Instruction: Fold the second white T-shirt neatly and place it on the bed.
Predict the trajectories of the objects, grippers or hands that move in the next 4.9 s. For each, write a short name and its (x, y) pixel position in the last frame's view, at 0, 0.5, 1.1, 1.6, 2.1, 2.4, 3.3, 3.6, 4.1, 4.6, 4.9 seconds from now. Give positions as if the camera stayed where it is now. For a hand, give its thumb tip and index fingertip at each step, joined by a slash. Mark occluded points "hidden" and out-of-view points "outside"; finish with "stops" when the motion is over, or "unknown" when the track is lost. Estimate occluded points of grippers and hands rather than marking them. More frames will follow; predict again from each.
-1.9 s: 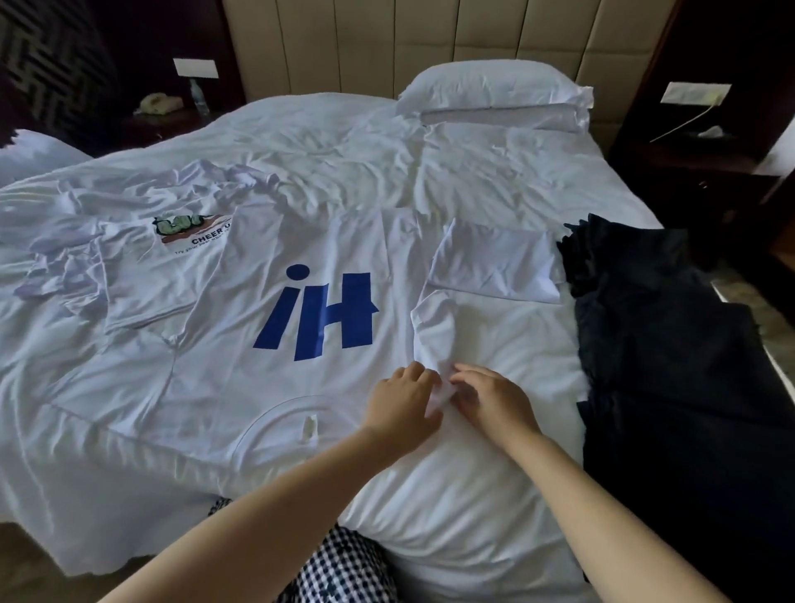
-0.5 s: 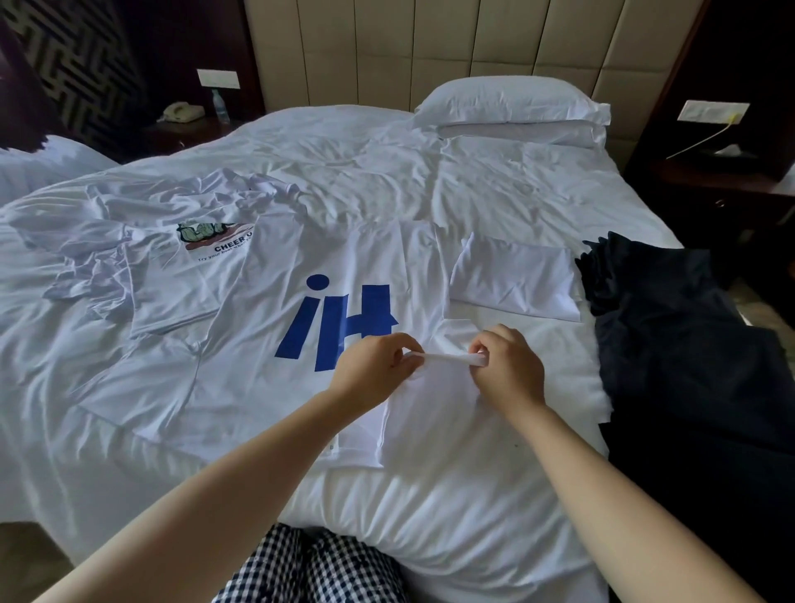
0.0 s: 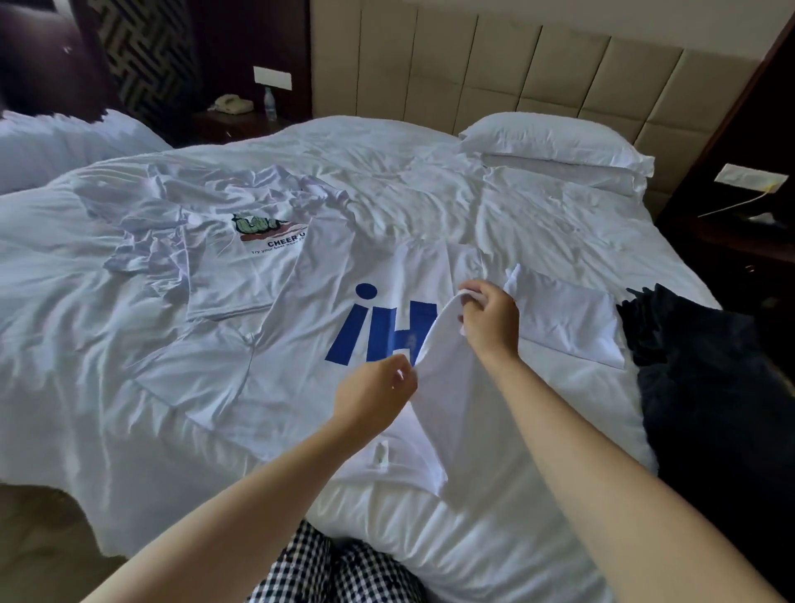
white T-shirt with blue Hi print: (360, 348) (304, 321) (310, 350) (306, 354) (312, 355) (309, 367) (324, 387) (324, 387) (338, 352) (323, 339) (329, 342)
left hand: (411, 367)/(406, 381) (223, 400)/(221, 424) (212, 412)/(206, 443) (246, 451)/(256, 425) (266, 451)/(273, 438) (259, 464)/(268, 457) (286, 408)/(301, 394) (312, 333)/(321, 321) (329, 297)/(324, 285) (296, 271)/(290, 270) (288, 290)/(295, 283)
right hand: (470, 299)/(458, 288) (175, 324)/(157, 323) (168, 369)/(149, 345) (309, 413)/(301, 396) (341, 490)/(323, 448) (363, 461)/(348, 458) (349, 401)/(341, 387) (364, 316)/(355, 305) (349, 259)/(365, 257) (333, 215)/(330, 226) (317, 257)/(308, 252)

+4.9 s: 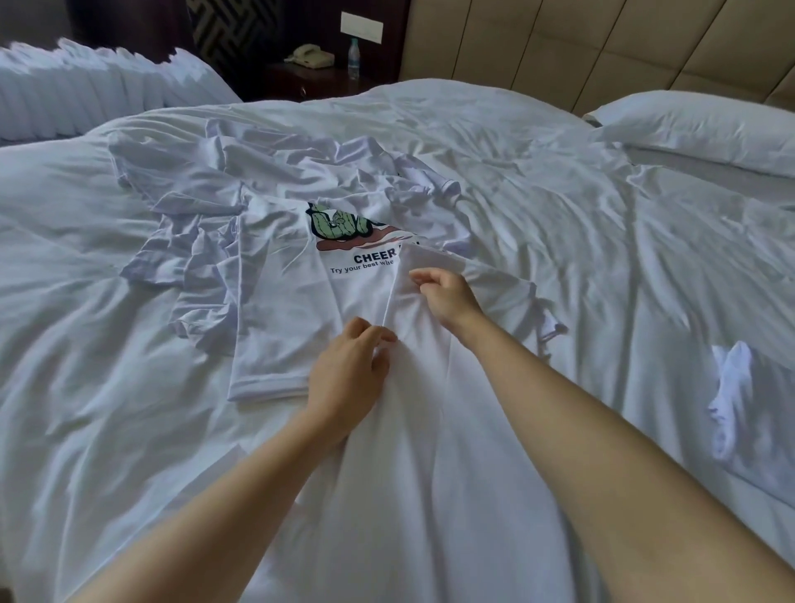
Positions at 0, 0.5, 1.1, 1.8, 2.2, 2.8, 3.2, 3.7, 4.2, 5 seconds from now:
white T-shirt with blue Hi print: (435, 441) (425, 541) (428, 576) (416, 578) outside outside (462, 557) (462, 550) (466, 584) outside
left hand: (382, 349)/(392, 338) (330, 437)/(342, 394) (176, 601)/(162, 509) (196, 550)/(156, 584) (328, 598)/outside outside outside/(400, 593) outside/(405, 594) outside outside
right hand: (425, 292)/(409, 280) (414, 450)/(394, 418) outside outside/(267, 601) outside outside outside/(446, 602) outside/(491, 572) outside outside

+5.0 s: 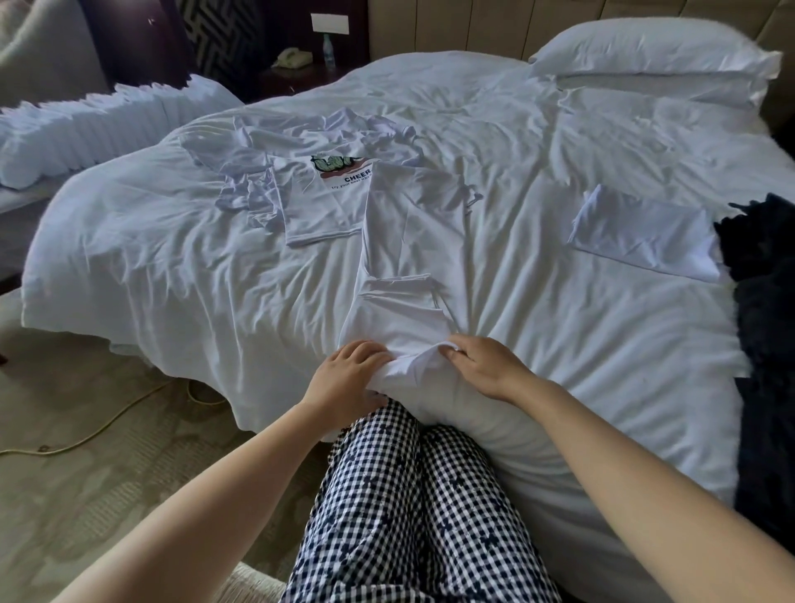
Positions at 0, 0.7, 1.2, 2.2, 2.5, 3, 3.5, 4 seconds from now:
white T-shirt with blue Hi print: (410, 280) (412, 274) (414, 237) (412, 245) (412, 247) (425, 247) (441, 289) (427, 283)
left hand: (387, 397)/(393, 352) (369, 288)/(361, 287) (382, 234)/(381, 235) (381, 319)/(385, 290) (366, 329)/(378, 308) (375, 278)/(374, 266) (375, 242)/(378, 254) (380, 244)/(379, 256)
right hand: (441, 346)/(455, 364) (468, 262)/(474, 294) (467, 230)/(470, 243) (438, 330)/(436, 305) (460, 319)/(438, 292) (480, 280)/(475, 288) (500, 243)/(518, 266) (477, 245)/(483, 261)

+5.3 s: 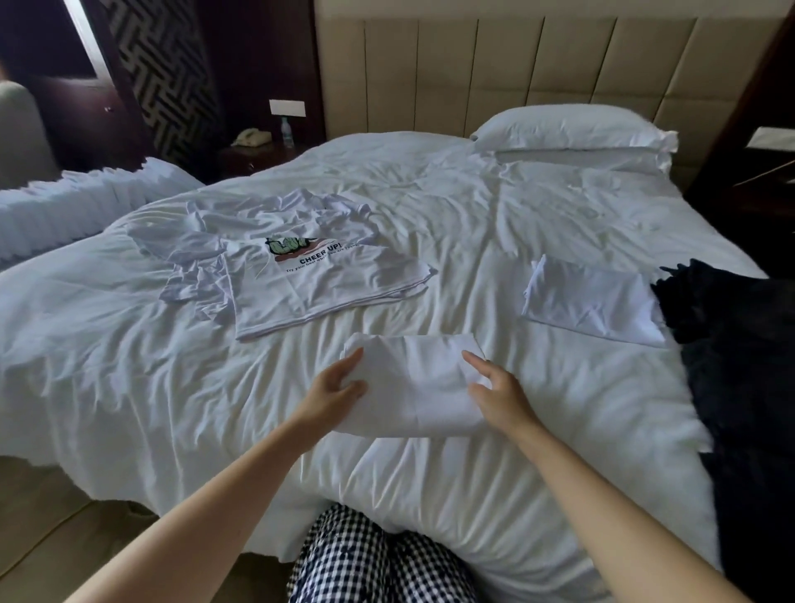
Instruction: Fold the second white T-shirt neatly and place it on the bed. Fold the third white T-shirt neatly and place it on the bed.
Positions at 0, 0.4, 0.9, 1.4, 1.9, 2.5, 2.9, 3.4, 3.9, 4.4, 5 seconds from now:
white T-shirt with blue Hi print: (414, 385) (511, 330) (585, 288) (574, 311) (578, 301) (586, 293) stops
white T-shirt with green CHEER UP print: (294, 254) (294, 254) (294, 254) (294, 254) (294, 254) (294, 254) (294, 254) (294, 254) (299, 259) (309, 301) (405, 373)
left hand: (366, 383)/(361, 349) (485, 327)/(475, 290) (559, 268)/(552, 243) (550, 291)/(542, 274) (547, 318)/(538, 299) (443, 322)/(440, 292) (313, 336)/(315, 312) (249, 346)/(251, 325) (250, 341)/(251, 319) (314, 357)/(318, 318) (457, 398)/(446, 381)
right hand: (476, 389)/(463, 354) (593, 334)/(585, 298) (655, 283)/(647, 255) (628, 313)/(621, 295) (613, 327)/(620, 324) (499, 321)/(498, 290) (372, 316)/(366, 290) (291, 331)/(289, 306) (284, 315)/(283, 325) (359, 341)/(368, 347) (538, 376)/(534, 375)

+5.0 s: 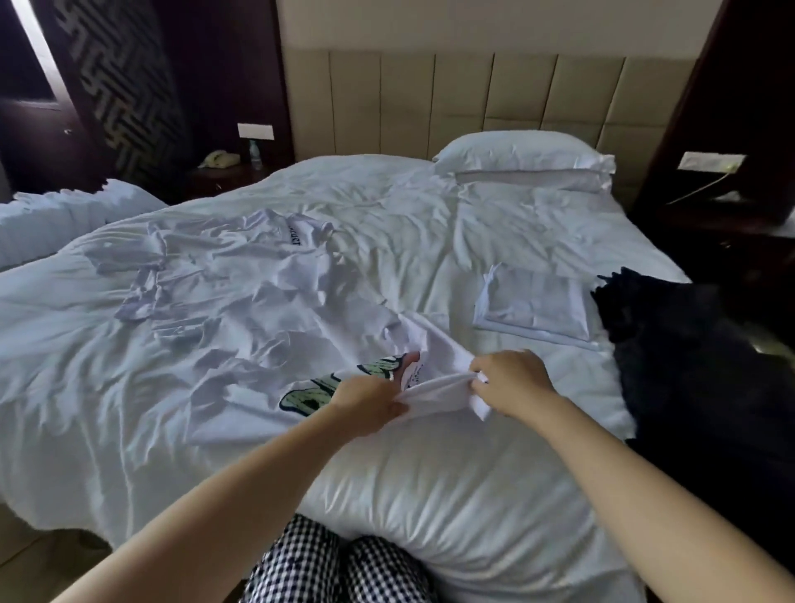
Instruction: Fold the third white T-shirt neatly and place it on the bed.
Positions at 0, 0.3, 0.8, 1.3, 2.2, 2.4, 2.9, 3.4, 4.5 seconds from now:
white T-shirt with green CHEER UP print: (360, 379) (380, 389) (393, 395) (375, 402) (394, 395) (432, 414) (471, 441) (467, 448) (443, 304)
left hand: (405, 399)/(397, 385) (433, 404)/(435, 402) (269, 417)/(267, 395) (233, 453)/(217, 470) (325, 390)/(332, 366) (370, 391)/(362, 352) (418, 366)/(410, 360) (407, 412)/(398, 402) (340, 9)/(337, 45)
right hand: (476, 373)/(475, 374) (506, 378)/(490, 359) (315, 421)/(302, 419) (273, 467)/(262, 441) (388, 374)/(374, 382) (460, 378)/(457, 391) (534, 428)/(549, 440) (542, 444)/(535, 440) (635, 62)/(621, 77)

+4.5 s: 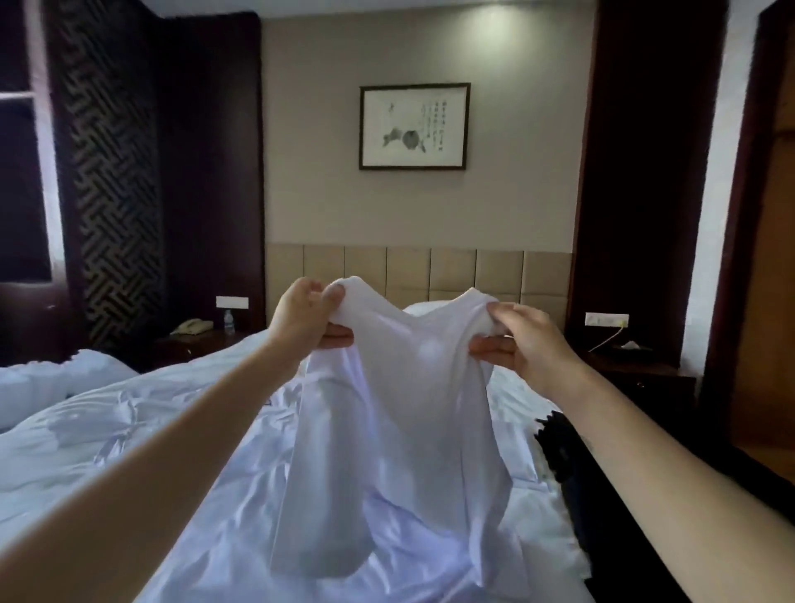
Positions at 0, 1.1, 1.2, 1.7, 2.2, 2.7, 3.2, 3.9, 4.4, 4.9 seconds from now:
white T-shirt with green CHEER UP print: (404, 448) (374, 331) (370, 327) (357, 267) (355, 448) (356, 494) (359, 502) (365, 494) (362, 495) (322, 490)
left hand: (338, 284)/(334, 294) (332, 180)/(328, 189) (333, 192)/(329, 199) (315, 200)/(308, 207) (292, 435)/(285, 444) (287, 578)/(277, 585) outside (421, 546)/(416, 544) (403, 543)/(397, 543) (345, 537)/(337, 552)
right hand: (487, 306)/(482, 312) (436, 204)/(429, 208) (426, 213)/(420, 217) (415, 206)/(412, 211) (412, 429)/(412, 438) (430, 574)/(429, 576) outside (454, 545)/(447, 541) (482, 512)/(474, 511) (347, 430)/(341, 429)

